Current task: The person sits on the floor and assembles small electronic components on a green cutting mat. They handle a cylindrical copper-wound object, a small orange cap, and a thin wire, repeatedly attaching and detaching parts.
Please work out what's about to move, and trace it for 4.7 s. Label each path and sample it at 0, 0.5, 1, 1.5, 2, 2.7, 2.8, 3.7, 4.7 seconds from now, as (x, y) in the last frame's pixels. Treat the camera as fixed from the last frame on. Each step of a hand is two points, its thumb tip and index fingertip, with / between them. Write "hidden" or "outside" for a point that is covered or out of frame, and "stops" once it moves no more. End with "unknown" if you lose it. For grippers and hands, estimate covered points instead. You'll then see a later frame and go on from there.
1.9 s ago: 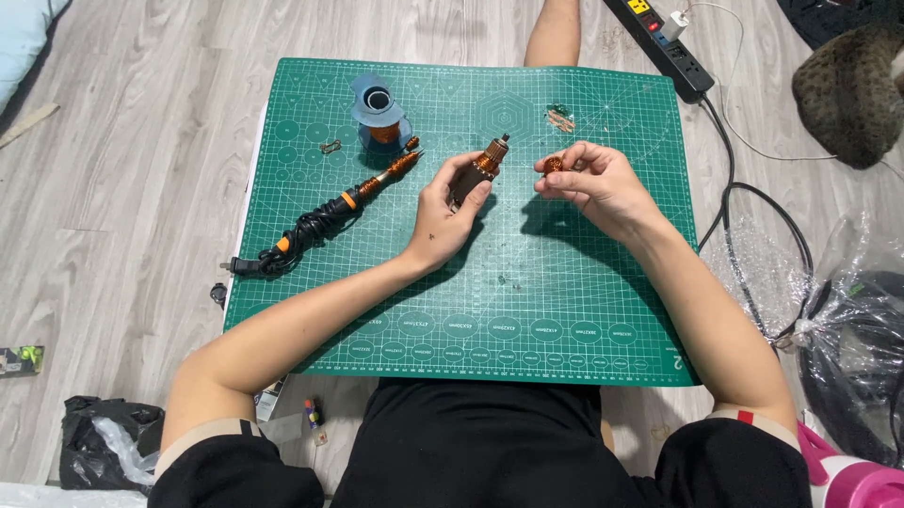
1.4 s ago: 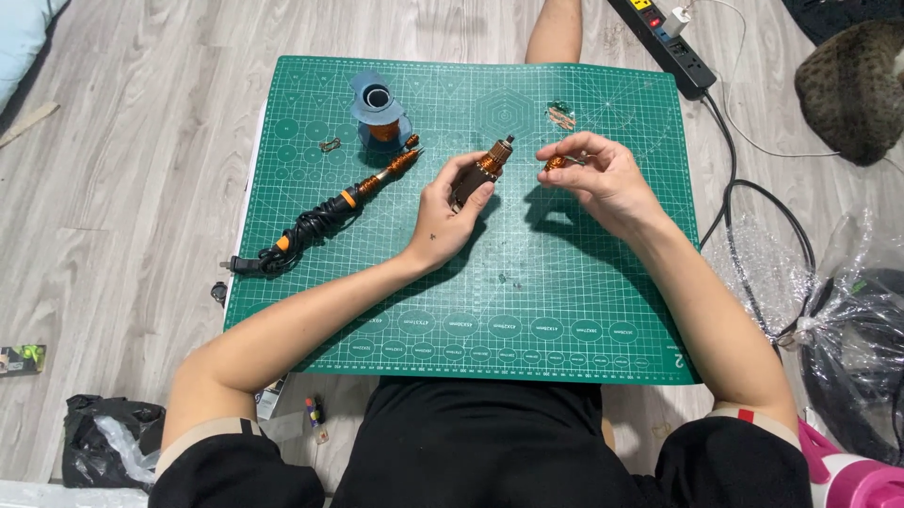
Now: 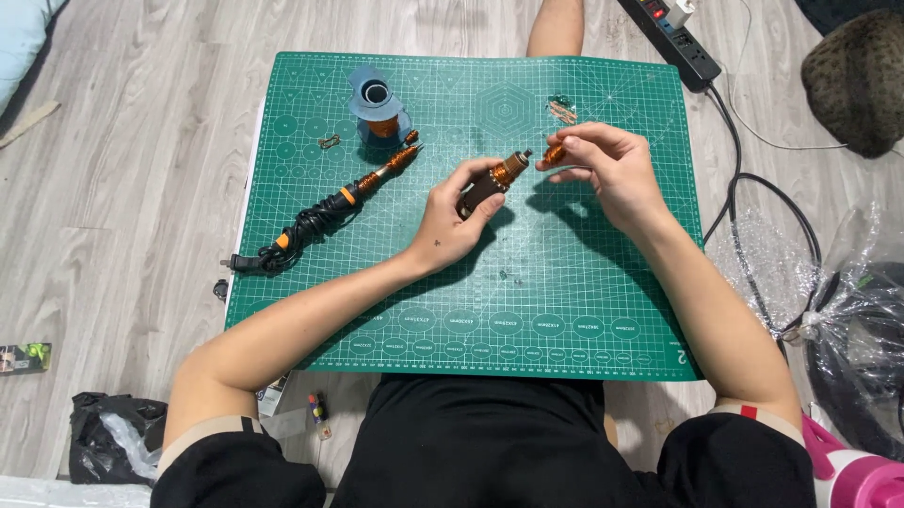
brown cylindrical copper-wound object: (493, 182) (509, 196) (507, 196) (510, 201) (508, 199) (506, 191) (501, 186) (503, 190) (463, 158)
small orange cap: (554, 154) (553, 176) (553, 177) (556, 188) (539, 169) (550, 171) (552, 174) (553, 181) (544, 194)
thin wire: hidden hidden hidden hidden hidden (565, 153) (564, 152) (561, 164) (538, 187)
left hand: (501, 194)/(504, 162) (515, 208)/(520, 178) (514, 208)/(524, 178) (518, 210)/(530, 184) (509, 212)/(519, 181) (508, 206)/(515, 173) (504, 196)/(509, 164) (504, 203)/(509, 172) (466, 168)/(463, 142)
right hand: (568, 140)/(561, 134) (551, 159)/(548, 152) (547, 175)/(543, 170) (552, 172)/(550, 165) (560, 156)/(558, 155) (576, 142)/(574, 135) (577, 144)/(576, 137) (574, 148)/(578, 141) (560, 171)/(563, 170)

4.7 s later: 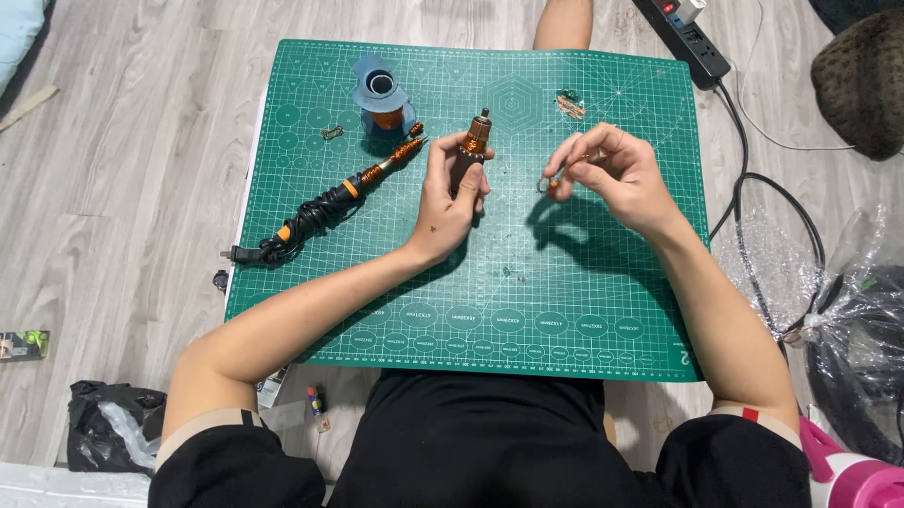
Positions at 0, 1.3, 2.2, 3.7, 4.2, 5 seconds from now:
brown cylindrical copper-wound object: (472, 150) (480, 154) (452, 143) (332, 79) (436, 109) (477, 162)
small orange cap: (554, 188) (583, 176) (610, 117) (589, 176) (587, 172) (582, 164)
thin wire: (548, 181) (590, 155) (585, 130) hidden hidden hidden
left hand: (475, 160)/(472, 133) (481, 165)/(482, 139) (464, 160)/(448, 128) (303, 45)/(310, 16) (436, 115)/(442, 99) (478, 170)/(482, 146)
right hand: (571, 165)/(574, 163) (598, 124)/(597, 119) (658, 98)/(653, 100) (544, 184)/(539, 166) (554, 176)/(554, 155) (495, 221)/(518, 171)

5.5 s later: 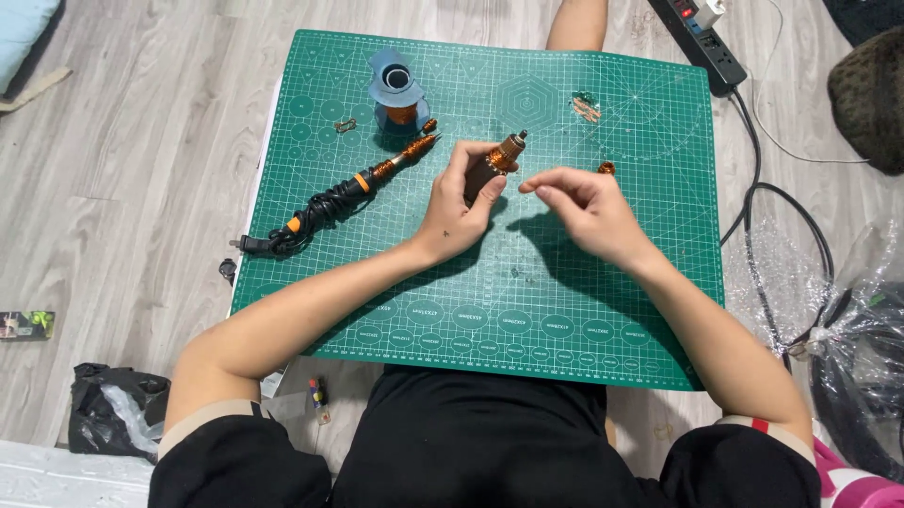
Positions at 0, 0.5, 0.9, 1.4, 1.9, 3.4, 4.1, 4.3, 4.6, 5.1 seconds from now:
brown cylindrical copper-wound object: (496, 164) (529, 208) (528, 211) (521, 201) (526, 212) (511, 175) (518, 216) (516, 212) (511, 227) (513, 240)
thin wire: hidden hidden hidden hidden hidden hidden (549, 166) (550, 169) (541, 176) (536, 177)
left hand: (505, 175)/(503, 149) (529, 221)/(541, 191) (534, 224)/(545, 194) (523, 210)/(534, 180) (515, 218)/(540, 183) (518, 190)/(522, 155) (533, 225)/(528, 205) (533, 218)/(533, 198) (531, 234)/(533, 200) (517, 216)/(526, 185)
right hand: (542, 191)/(524, 190) (563, 168)/(553, 173) (558, 177)/(556, 177) (550, 189)/(538, 193) (550, 179)/(556, 183) (545, 185)/(536, 190) (550, 184)/(547, 181) (550, 187)/(550, 184) (545, 191)/(548, 186) (540, 190)/(538, 192)

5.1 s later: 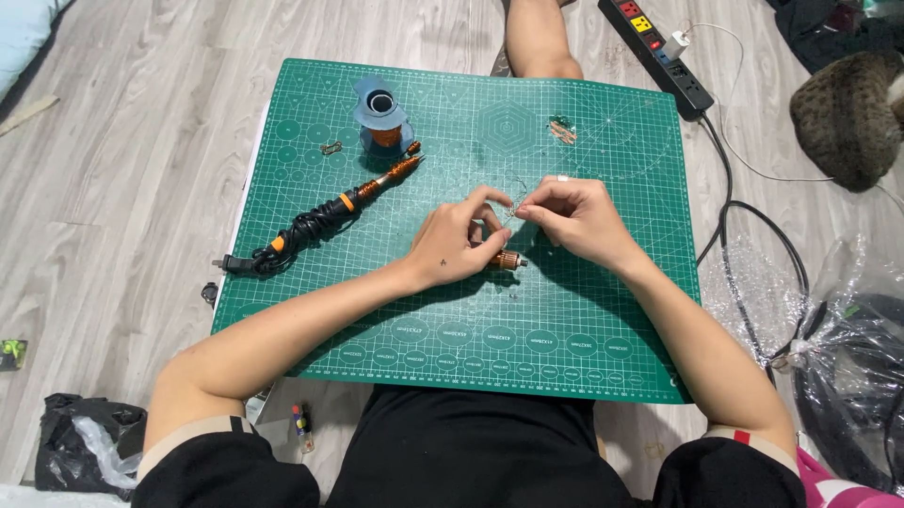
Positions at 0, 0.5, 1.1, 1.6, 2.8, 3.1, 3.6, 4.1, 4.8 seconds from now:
thin wire: (518, 200) (512, 213) (511, 221) (525, 211) (522, 216) (524, 213) (517, 222) (530, 212) (528, 210)
left hand: (502, 237)/(510, 207) (501, 227)/(509, 213) (500, 232)/(504, 227) (504, 235)/(504, 234) stops
right hand: (523, 212)/(521, 214) (520, 216)/(515, 209) (519, 231)/(518, 223) (534, 208)/(537, 204) (531, 215)/(526, 205) (538, 219)/(530, 211) (518, 226)/(518, 207) (543, 190)/(544, 197) (571, 165)/(558, 152)

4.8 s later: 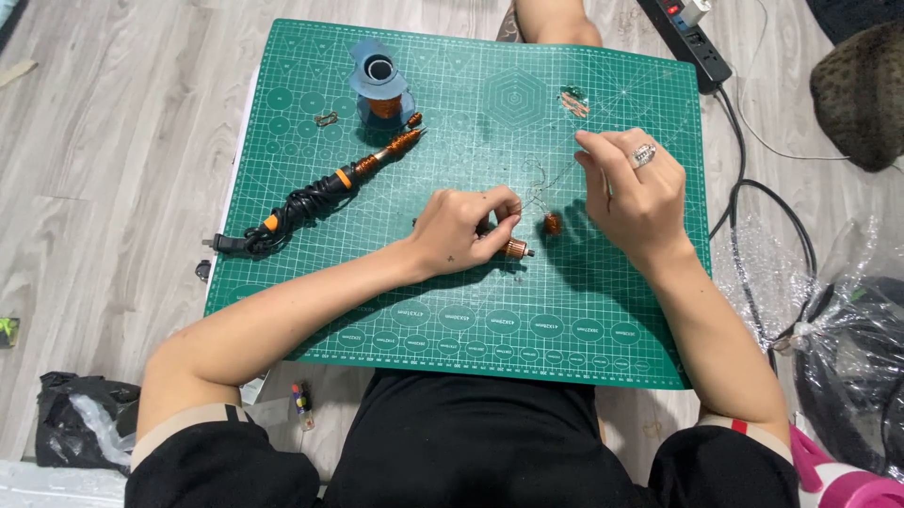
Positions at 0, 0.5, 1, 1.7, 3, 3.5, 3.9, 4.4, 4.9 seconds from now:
right hand: (586, 142)/(573, 128) (539, 197)/(545, 154) (546, 200)/(547, 181) (583, 200)/(555, 182) (555, 205)/(546, 207) (557, 187)/(549, 189) (575, 166)/(569, 167) (555, 182)/(546, 176) (563, 184)/(558, 177)

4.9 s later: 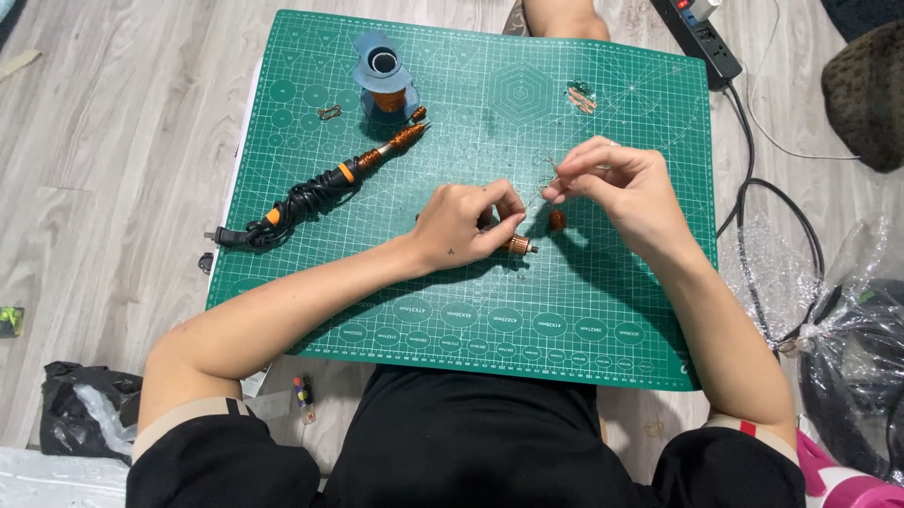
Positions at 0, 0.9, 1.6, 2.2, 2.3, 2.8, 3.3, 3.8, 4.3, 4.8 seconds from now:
left hand: (515, 217)/(515, 214) (515, 218)/(516, 216) (517, 219)/(516, 216) (514, 218)/(513, 216) (515, 217)/(513, 215) (514, 217)/(514, 214) (514, 215)/(516, 214) (516, 216)/(518, 214) (516, 212)/(529, 200) (518, 217)/(529, 226)
right hand: (568, 177)/(562, 170) (584, 163)/(557, 192) (558, 186)/(555, 182) (561, 185)/(558, 179) (566, 181)/(560, 182) (582, 150)/(577, 187) (558, 194)/(539, 131) (597, 163)/(573, 153) (589, 167)/(571, 178) (601, 201)/(593, 224)

